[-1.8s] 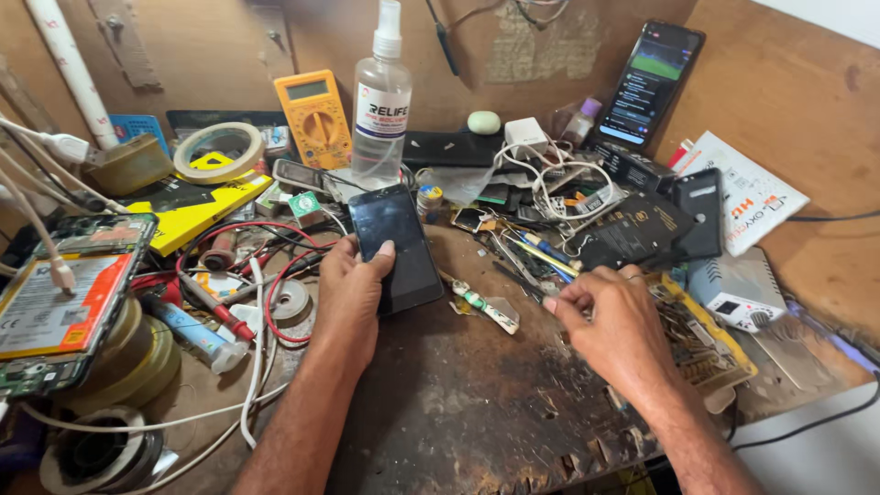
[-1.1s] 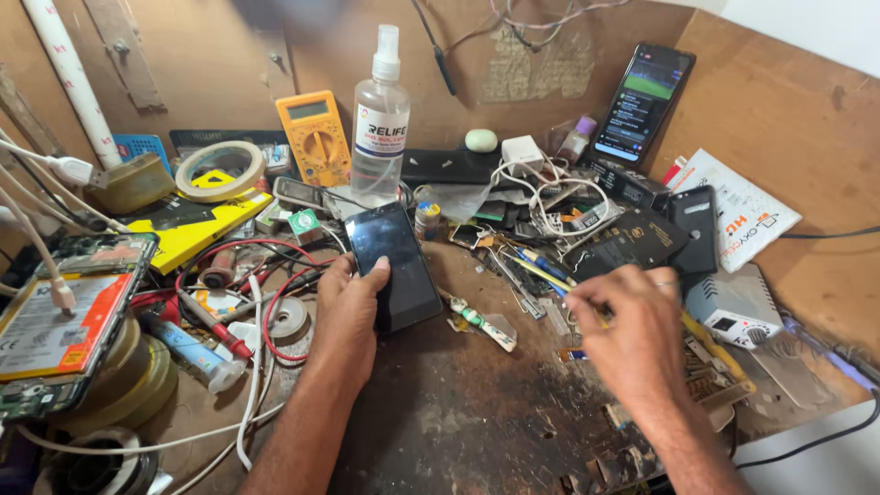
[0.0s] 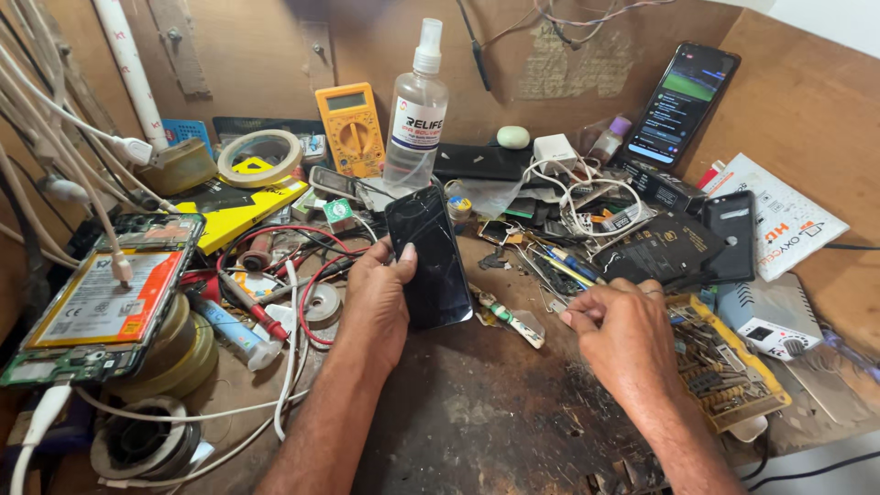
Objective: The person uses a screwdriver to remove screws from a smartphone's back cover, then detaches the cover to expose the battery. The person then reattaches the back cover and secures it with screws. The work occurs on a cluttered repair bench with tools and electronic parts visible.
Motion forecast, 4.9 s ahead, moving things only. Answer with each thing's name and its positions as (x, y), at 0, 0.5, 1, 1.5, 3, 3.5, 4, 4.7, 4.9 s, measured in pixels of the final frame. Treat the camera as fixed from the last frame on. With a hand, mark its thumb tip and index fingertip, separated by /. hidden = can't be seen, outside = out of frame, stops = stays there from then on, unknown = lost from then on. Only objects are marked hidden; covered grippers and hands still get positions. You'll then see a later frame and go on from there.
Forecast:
black smartphone: (429, 257) (427, 261) (426, 268) (426, 263) (516, 309) (430, 246) (419, 248) stops
small SIM card tray: (558, 308) (556, 312) (538, 281) (515, 284) hidden (491, 273) (462, 269) stops
left hand: (414, 250)/(406, 227) (424, 231)/(431, 230) (436, 231)/(434, 230) (410, 224)/(426, 235) (505, 324)/(504, 302) (431, 225)/(452, 236) (409, 213)/(434, 219) (434, 218)/(437, 241) (430, 219)/(435, 231)
right hand: (568, 317)/(577, 313) (565, 318)/(580, 312) (554, 291)/(549, 278) (525, 279)/(522, 272) (535, 236)/(534, 253) (504, 268)/(501, 253) (477, 272)/(477, 257) (468, 274)/(472, 265) (473, 275)/(476, 253)

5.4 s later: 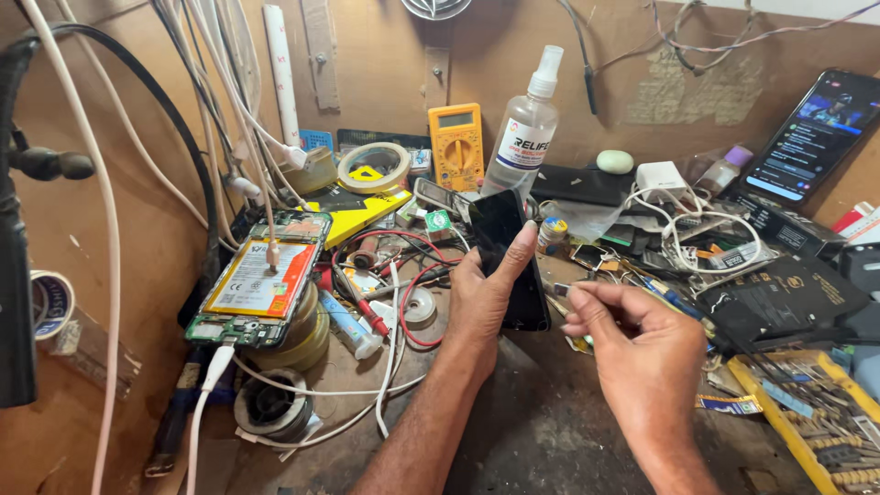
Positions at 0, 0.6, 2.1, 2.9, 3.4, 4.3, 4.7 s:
right hand: (577, 294)/(576, 284) (567, 300)/(568, 284) (691, 337)/(694, 332) (694, 348)/(693, 344) (687, 346)/(690, 342) (706, 325)/(708, 320) (602, 320)/(598, 297)

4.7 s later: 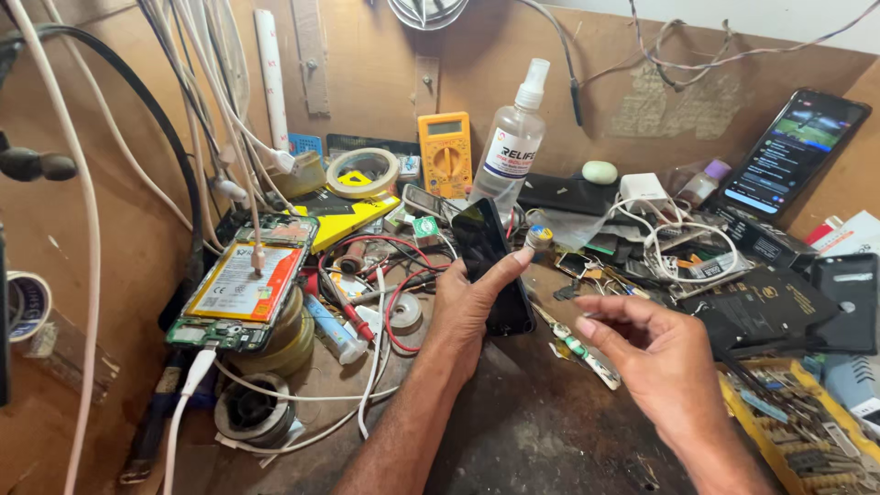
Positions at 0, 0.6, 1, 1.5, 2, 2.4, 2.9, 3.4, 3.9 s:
left hand: (521, 255)/(516, 255) (518, 255)/(509, 253) (528, 259)/(514, 256) (533, 261)/(516, 258) (529, 260)/(511, 256) (523, 254)/(511, 260) (523, 255)/(509, 260) (531, 255)/(501, 247) (529, 297)/(470, 233)
right hand: (585, 327)/(582, 305) (553, 308)/(552, 291) (549, 316)/(549, 304) (548, 314)/(547, 298) (539, 317)/(544, 302) (538, 330)/(546, 302) (533, 330)/(538, 307) (546, 317)/(558, 299) (550, 332)/(568, 306)

